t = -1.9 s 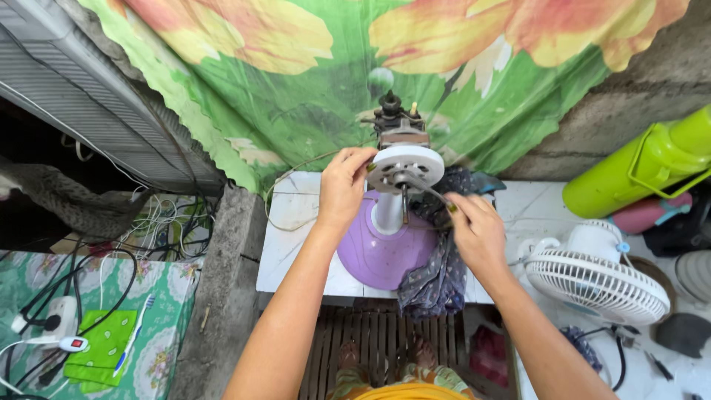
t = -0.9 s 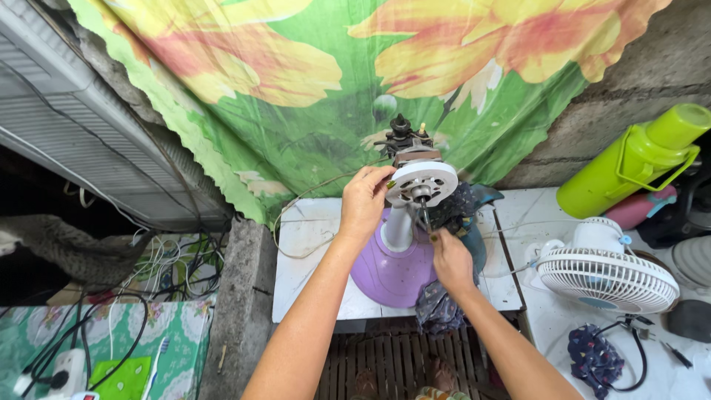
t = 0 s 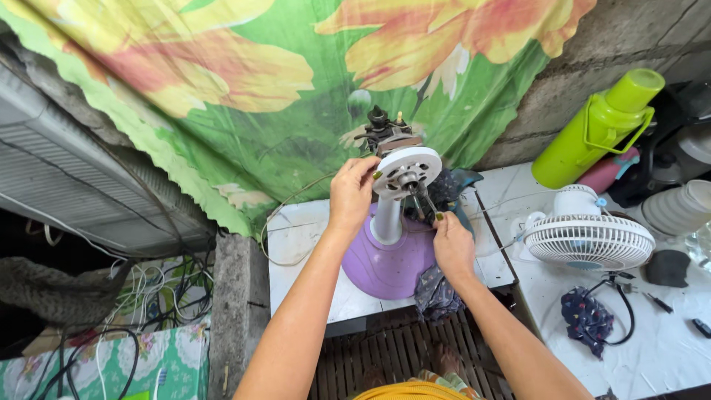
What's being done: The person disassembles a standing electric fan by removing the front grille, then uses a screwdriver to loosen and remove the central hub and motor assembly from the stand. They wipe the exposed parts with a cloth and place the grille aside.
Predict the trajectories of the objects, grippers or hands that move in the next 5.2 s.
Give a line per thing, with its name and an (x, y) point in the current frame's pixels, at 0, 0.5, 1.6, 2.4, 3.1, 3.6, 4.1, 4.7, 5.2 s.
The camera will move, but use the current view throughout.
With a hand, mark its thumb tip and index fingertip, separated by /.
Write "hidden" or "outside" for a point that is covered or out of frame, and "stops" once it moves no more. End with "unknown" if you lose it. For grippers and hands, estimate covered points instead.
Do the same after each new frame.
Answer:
black cleaning toothbrush: (431, 207) (433, 211) (437, 201) (428, 201) (432, 214) (440, 211) (445, 225) (457, 192) (403, 263)
left hand: (372, 178)/(376, 165) (373, 179)/(377, 165) (369, 180)/(374, 166) (370, 177)/(375, 164) (371, 178)/(376, 164) (371, 179)/(376, 165) (372, 181)/(377, 165) (365, 209)/(365, 208) (413, 272)/(414, 272)
right hand: (441, 223)/(437, 225) (440, 219)/(450, 228) (461, 215)/(458, 221) (452, 219)/(447, 218) (449, 219)/(448, 225) (455, 217)/(460, 227) (459, 218)/(462, 234) (477, 205)/(471, 207) (418, 281)/(410, 265)

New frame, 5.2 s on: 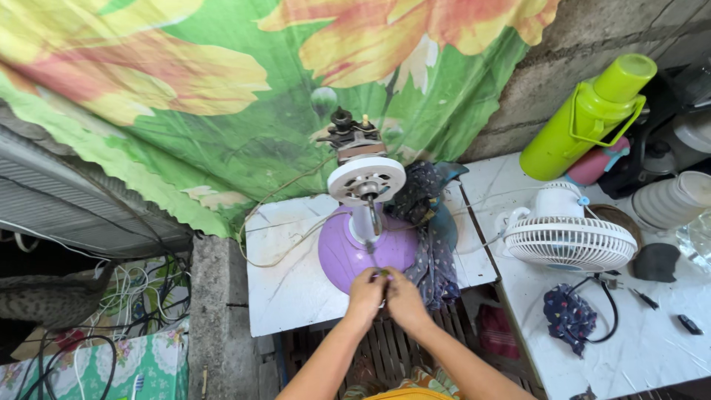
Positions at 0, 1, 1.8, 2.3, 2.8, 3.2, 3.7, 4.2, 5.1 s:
black cleaning toothbrush: (377, 267) (395, 215) (378, 273) (358, 283) (341, 291) (334, 295) (333, 295) (327, 294) (327, 294)
large navy patterned cloth: (434, 250) (434, 250) (434, 250) (434, 250) (434, 250) (431, 265) (415, 275) (433, 240) (456, 218)
left hand: (387, 276)/(389, 275) (368, 282)/(367, 276) (378, 271)/(379, 274) (366, 287)/(367, 291) (348, 297)/(347, 299) (335, 307)/(333, 301) (344, 297)/(324, 280) (392, 280)/(387, 255) (439, 191)/(437, 182)
right hand: (391, 286)/(384, 269) (394, 231)/(388, 233) (388, 280)/(382, 282) (422, 277)/(417, 273) (422, 270)/(415, 261) (402, 307)/(400, 289) (422, 253)/(420, 252) (451, 212)/(451, 211) (475, 188)/(465, 176)

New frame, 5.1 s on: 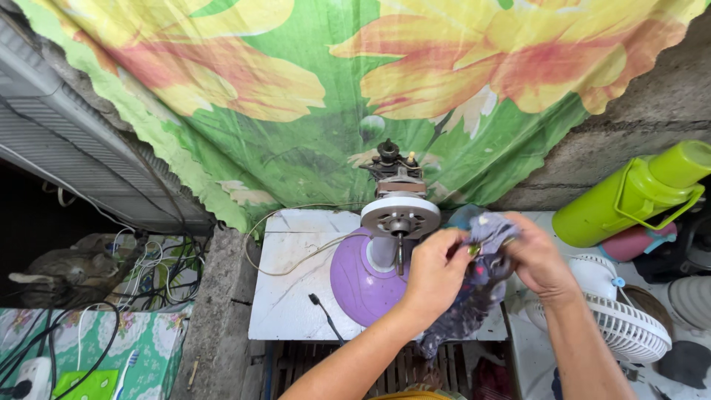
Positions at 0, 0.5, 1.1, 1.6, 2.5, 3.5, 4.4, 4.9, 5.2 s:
large navy patterned cloth: (478, 272) (522, 232) (473, 285) (468, 278) (517, 293) (486, 256) (528, 298) (502, 267) (492, 280)
left hand: (467, 245)/(467, 236) (481, 257)/(488, 220) (476, 252)/(485, 243) (440, 241)/(444, 241) (490, 261)/(494, 221) (479, 274)/(480, 272) (497, 259)/(497, 249) (483, 276)/(479, 277) (407, 293)/(409, 290)
right hand: (503, 246)/(495, 230) (581, 183)/(550, 175) (495, 241)/(488, 213) (466, 221)/(463, 219) (503, 261)/(498, 263) (500, 197)/(493, 195) (505, 274)/(499, 276) (539, 211)/(534, 209) (572, 188)/(570, 196)

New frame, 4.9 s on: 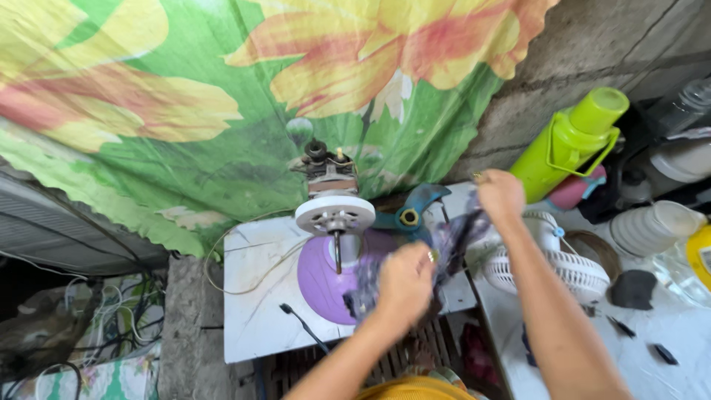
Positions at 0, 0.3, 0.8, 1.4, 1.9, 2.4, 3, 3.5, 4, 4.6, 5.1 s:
large navy patterned cloth: (444, 250) (440, 264) (432, 234) (437, 255) (412, 252) (435, 253) (487, 247) (443, 250) stops
small torn patterned rag: hidden hidden hidden hidden hidden hidden (380, 302) (359, 301) (376, 276) (360, 222) (368, 203)
left hand: (430, 262)/(427, 263) (367, 290)/(369, 287) (413, 249)/(411, 248) (434, 235)/(440, 233) (402, 225)/(406, 212) (417, 245)/(405, 240) (366, 297)/(361, 289) (347, 279)/(348, 273) (366, 273)/(361, 269) (331, 273)/(337, 265) (342, 265)/(339, 252)
right hand: (480, 186)/(476, 185) (506, 158)/(507, 166) (469, 130)/(459, 140) (429, 196)/(417, 192) (428, 240)/(419, 235) (433, 215)/(434, 214) (512, 163)/(515, 161) (390, 334)/(378, 315) (413, 250)/(415, 236) (378, 228)/(365, 213) (376, 209)/(368, 195)

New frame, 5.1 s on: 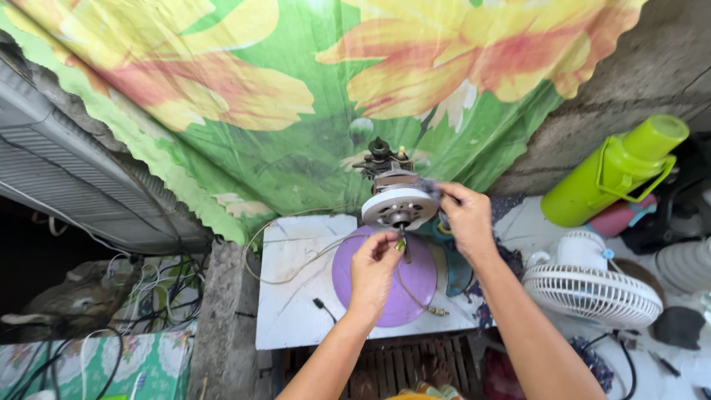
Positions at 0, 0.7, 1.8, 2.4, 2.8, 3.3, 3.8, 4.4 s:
purple-based fan with exposed motor: (391, 229) (393, 226) (391, 232) (377, 238) (365, 245) (372, 244) (375, 235) (381, 227)
small torn patterned rag: (430, 189) (425, 168) (413, 240) (411, 286) (410, 312) (424, 321) (425, 264) hidden
left hand: (402, 246)/(399, 234) (398, 248)/(393, 234) (363, 213)/(360, 198) (332, 218)/(333, 210) (324, 218)/(324, 211) (338, 218)/(335, 208) (360, 228)/(358, 197) (361, 225)/(356, 204)
right hand: (438, 195)/(431, 182) (428, 164)/(420, 162) (408, 229)/(408, 219) (400, 230)/(394, 217) (403, 297)/(397, 283) (418, 298)/(414, 279) (433, 263)/(428, 251) (314, 307)/(316, 294)

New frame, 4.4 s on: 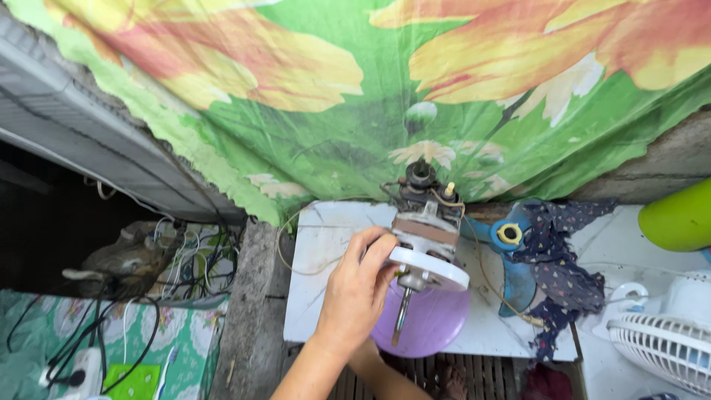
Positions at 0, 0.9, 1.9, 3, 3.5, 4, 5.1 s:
purple-based fan with exposed motor: (422, 278) (425, 279) (419, 289) (347, 297) (346, 289) (346, 292) (357, 284)
small torn patterned rag: hidden hidden (473, 243) (362, 252) (429, 264) (382, 244) (357, 269)
left hand: (396, 268)/(392, 242) (403, 266)/(397, 238) (397, 265)/(390, 245) (267, 318)/(257, 311) (256, 332)/(244, 332) (259, 341)/(248, 342) (265, 333)/(256, 334)
right hand: (343, 307)/(346, 293) (377, 342)/(375, 334) (456, 281)/(456, 244) (390, 266)/(381, 252) (418, 283)/(411, 270) (384, 260)/(380, 241) (362, 291)/(345, 256)

